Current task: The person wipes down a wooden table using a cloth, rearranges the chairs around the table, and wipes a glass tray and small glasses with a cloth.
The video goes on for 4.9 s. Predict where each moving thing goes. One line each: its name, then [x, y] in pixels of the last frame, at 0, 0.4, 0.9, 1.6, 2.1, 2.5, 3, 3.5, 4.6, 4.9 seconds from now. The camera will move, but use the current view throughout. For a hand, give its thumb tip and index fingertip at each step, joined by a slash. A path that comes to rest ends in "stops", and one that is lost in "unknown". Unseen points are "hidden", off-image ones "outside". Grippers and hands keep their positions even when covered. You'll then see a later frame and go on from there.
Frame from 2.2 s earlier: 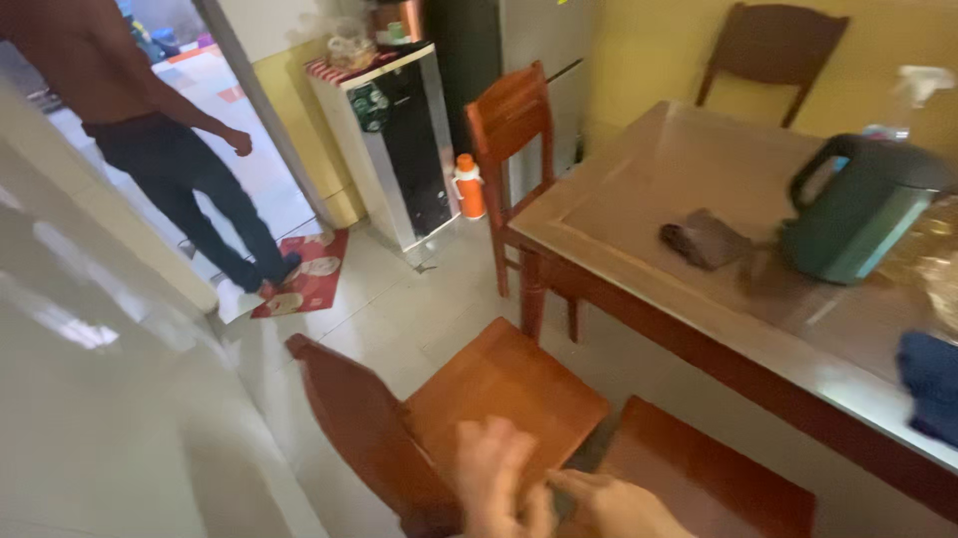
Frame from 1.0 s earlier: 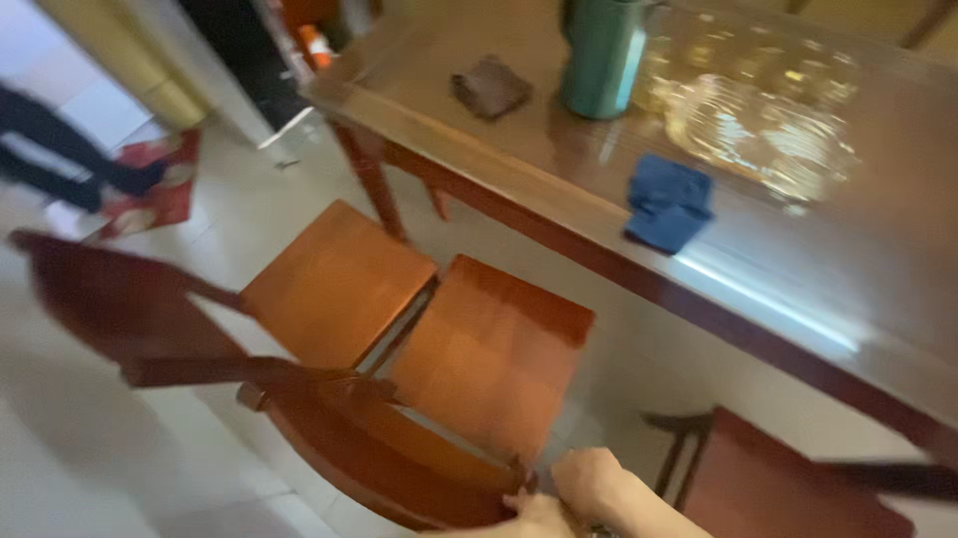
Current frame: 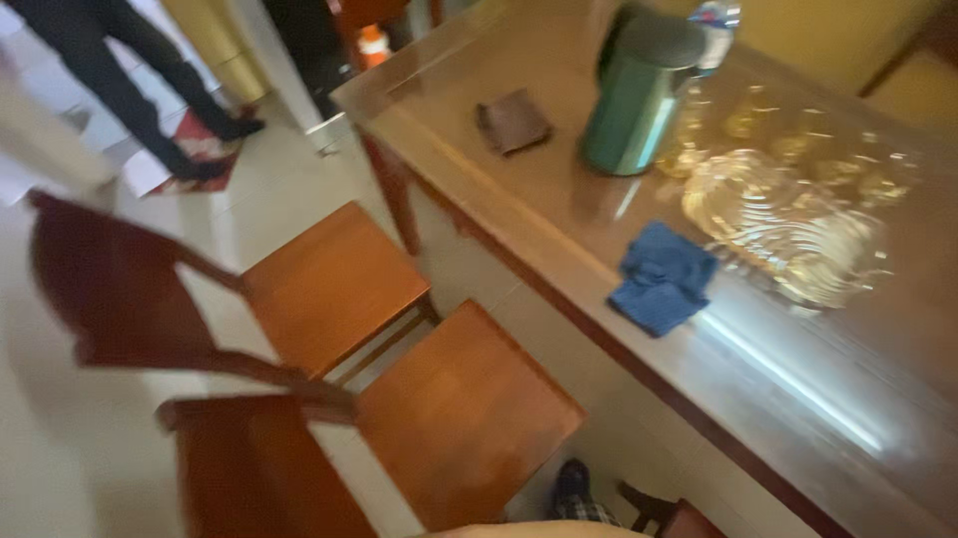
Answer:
blue knitted cloth: [662, 278] [721, 250] [754, 178] [822, 258] outside outside outside outside outside outside
left hand: [504, 533]/[507, 489] [591, 383]/[592, 344] [683, 292]/[669, 255] [787, 383]/[785, 329] [801, 405]/[846, 376] outside outside outside outside outside
right hand: [428, 537]/[382, 510] [636, 303]/[641, 272] [651, 297]/[644, 257] [735, 370]/[757, 331] [796, 413]/[827, 385] outside outside outside outside outside

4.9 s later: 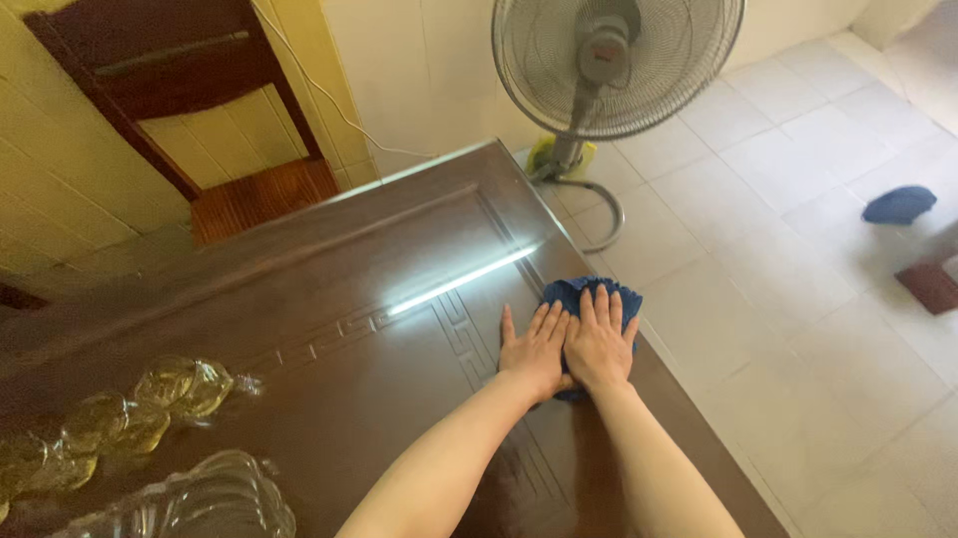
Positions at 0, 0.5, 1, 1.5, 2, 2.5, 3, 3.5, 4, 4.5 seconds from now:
blue knitted cloth: [588, 321] [534, 232] [470, 159] [384, 213] [456, 207] [505, 260] [369, 225] [370, 292] [416, 265] [485, 339]
left hand: [581, 384]/[565, 310] [530, 294]/[511, 229] [485, 202]/[446, 154] [426, 259]/[376, 213] [465, 267]/[438, 213] [506, 312]/[485, 254] [412, 260]/[359, 223] [393, 330]/[364, 301] [452, 314]/[405, 274] [487, 420]/[463, 360]
right hand: [574, 320]/[590, 291] [523, 238]/[536, 211] [464, 166]/[468, 142] [387, 224]/[379, 200] [450, 220]/[457, 196] [495, 264]/[506, 239] [367, 231]/[359, 205] [371, 301]/[363, 272] [416, 278]/[413, 249] [474, 364]/[480, 327]

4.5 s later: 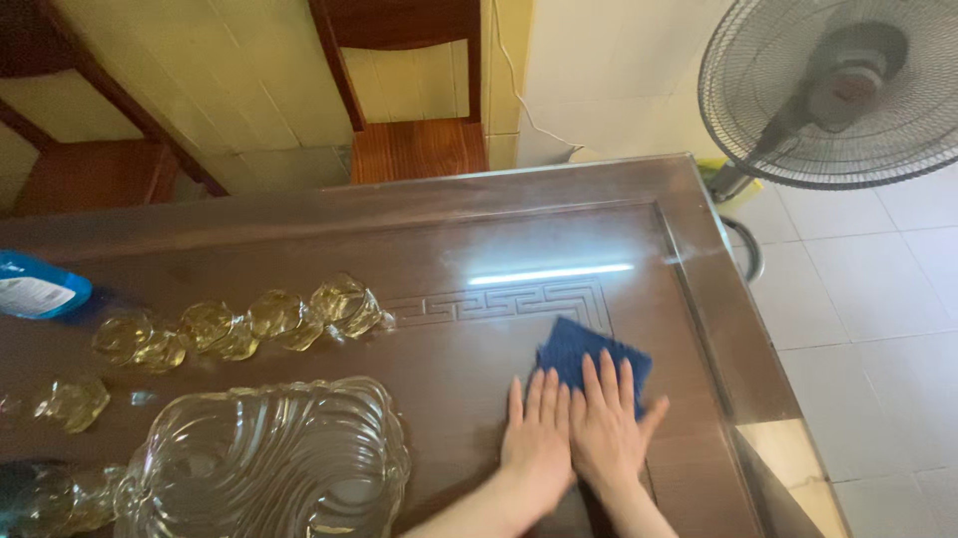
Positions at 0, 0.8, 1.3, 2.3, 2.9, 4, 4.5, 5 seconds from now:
blue knitted cloth: [591, 371] [622, 302] [558, 451] [519, 434] outside outside outside [699, 391]
left hand: [573, 454]/[562, 385] [609, 354]/[597, 289] [551, 503]/[536, 455] outside/[497, 452] outside outside outside [665, 465]/[680, 380]
right hand: [575, 393]/[589, 356] [606, 299]/[622, 273] [542, 470]/[547, 427] [510, 463]/[516, 420] outside outside outside/[653, 529] [687, 393]/[707, 364]

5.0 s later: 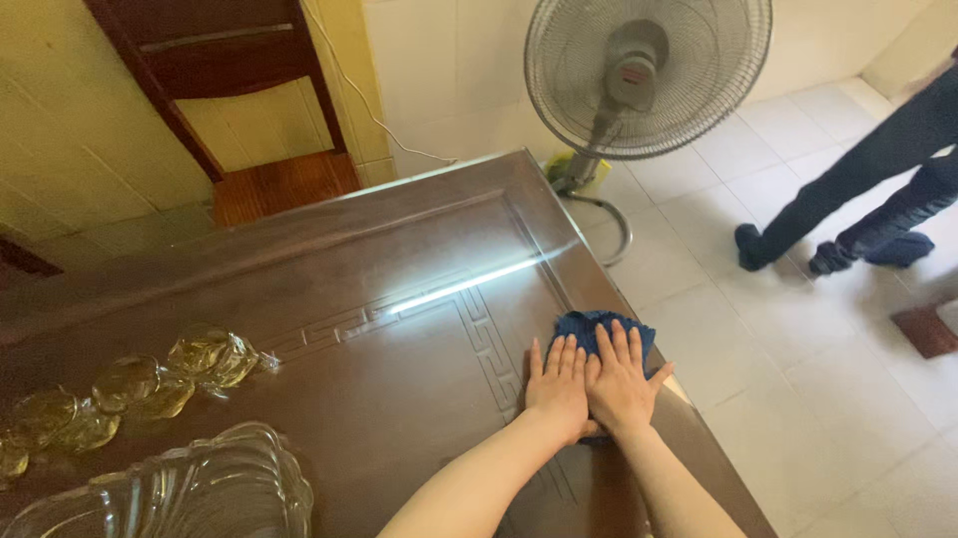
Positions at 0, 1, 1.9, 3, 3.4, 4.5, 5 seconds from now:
blue knitted cloth: [602, 356] outside [573, 466] [446, 440] [437, 373] [356, 243] [403, 442]
left hand: [588, 432]/[584, 351] outside outside/[546, 463] [479, 532]/[424, 453] [480, 454]/[424, 384] [419, 284]/[347, 252] [483, 502]/[412, 464]
right hand: [592, 361]/[603, 330] outside [556, 465]/[573, 428] [439, 453]/[444, 408] [433, 388]/[430, 347] [358, 256]/[343, 230] [413, 470]/[387, 430]

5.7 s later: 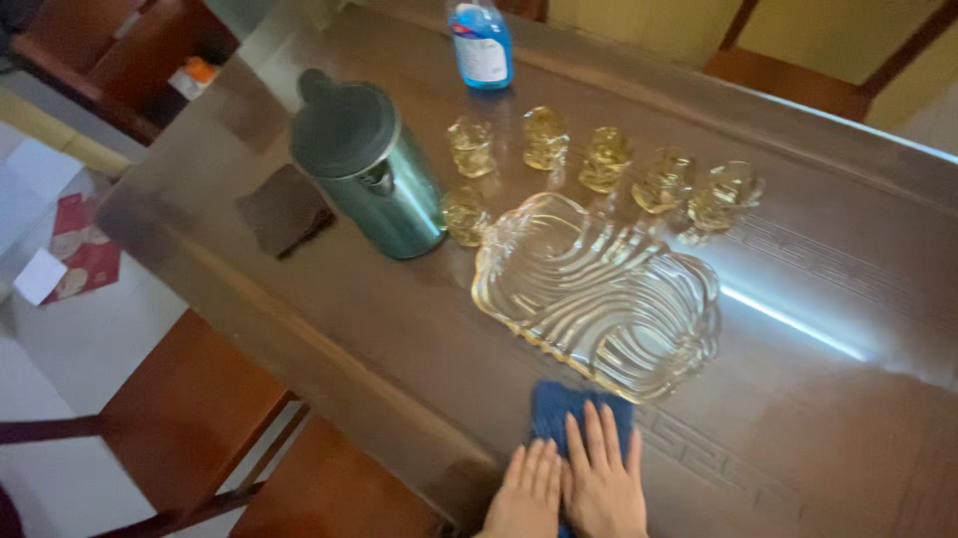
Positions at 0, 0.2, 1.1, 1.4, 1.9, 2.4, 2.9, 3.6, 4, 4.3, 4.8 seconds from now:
blue knitted cloth: [581, 432] [516, 393] [638, 431] [571, 397] [534, 383] [539, 391] [520, 382] stops
dark brown cloth: [284, 211] [284, 211] [284, 211] [284, 211] [284, 211] [284, 211] [284, 211] [343, 274] [499, 285] [569, 297] [601, 291]
swirl-patterned glass tray: [596, 296] [596, 296] [596, 296] [596, 296] [596, 296] [596, 296] [596, 296] [596, 296] [596, 296] [596, 296] [584, 262]
left hand: [571, 521]/[560, 455] [549, 482]/[504, 401] [601, 490]/[622, 407] [551, 474]/[555, 396] [532, 450]/[521, 369] [519, 441]/[519, 371] [383, 297]/[376, 273] [388, 298]/[380, 282] [538, 326]/[543, 300] [555, 298]/[553, 274] [575, 357]/[585, 301]
right hand: [563, 460]/[575, 415] [510, 405]/[516, 361] [622, 436]/[641, 399] [554, 426]/[569, 389] [529, 416]/[537, 380] [526, 413]/[527, 375] [398, 318]/[389, 287] [397, 280]/[403, 262] [552, 281]/[563, 271] [600, 322]/[626, 281] [595, 347]/[590, 304]

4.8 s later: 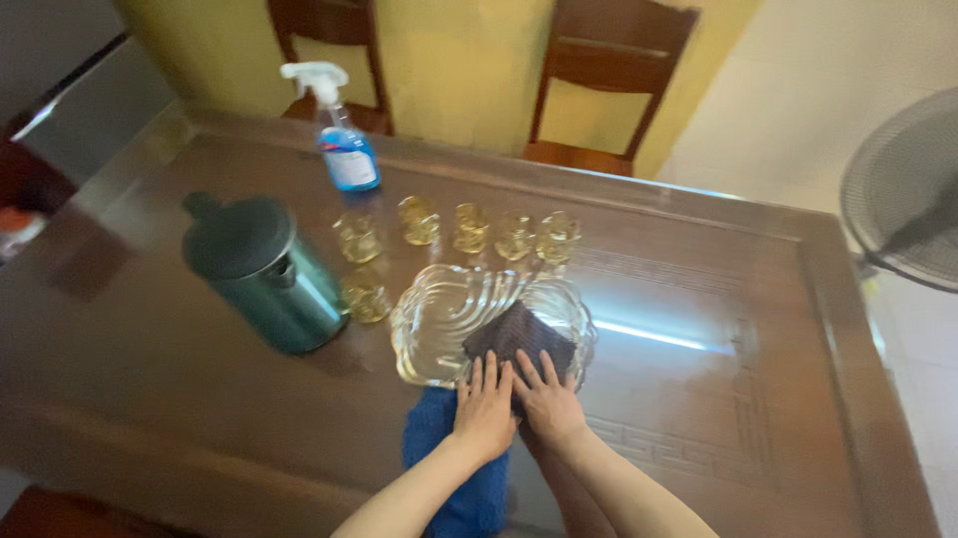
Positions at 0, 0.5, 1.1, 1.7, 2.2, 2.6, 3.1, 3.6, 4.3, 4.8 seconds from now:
dark brown cloth: [518, 347] [629, 419] [600, 426] [567, 395] [573, 365] [680, 438] [693, 443] [692, 427] [652, 468] [637, 493]
swirl-patterned glass tray: [493, 329] [593, 386] [626, 412] [621, 405] [627, 411] [628, 425] [635, 424] [625, 418] [632, 415] [634, 427]
left hand: [511, 419]/[504, 364] [573, 479]/[581, 430] [555, 458]/[552, 380] [524, 430]/[511, 362] [533, 427]/[527, 366] [565, 432]/[551, 385] [595, 456]/[596, 408] [605, 461]/[607, 417] [577, 467]/[574, 419] [539, 485]/[552, 438]
right hand: [525, 403]/[508, 365] [618, 493]/[600, 438] [563, 444]/[560, 407] [538, 413]/[529, 378] [543, 375]/[548, 340] [623, 428]/[643, 397] [633, 446]/[654, 416] [641, 429]/[659, 402] [603, 479]/[611, 449] [600, 530]/[599, 489]

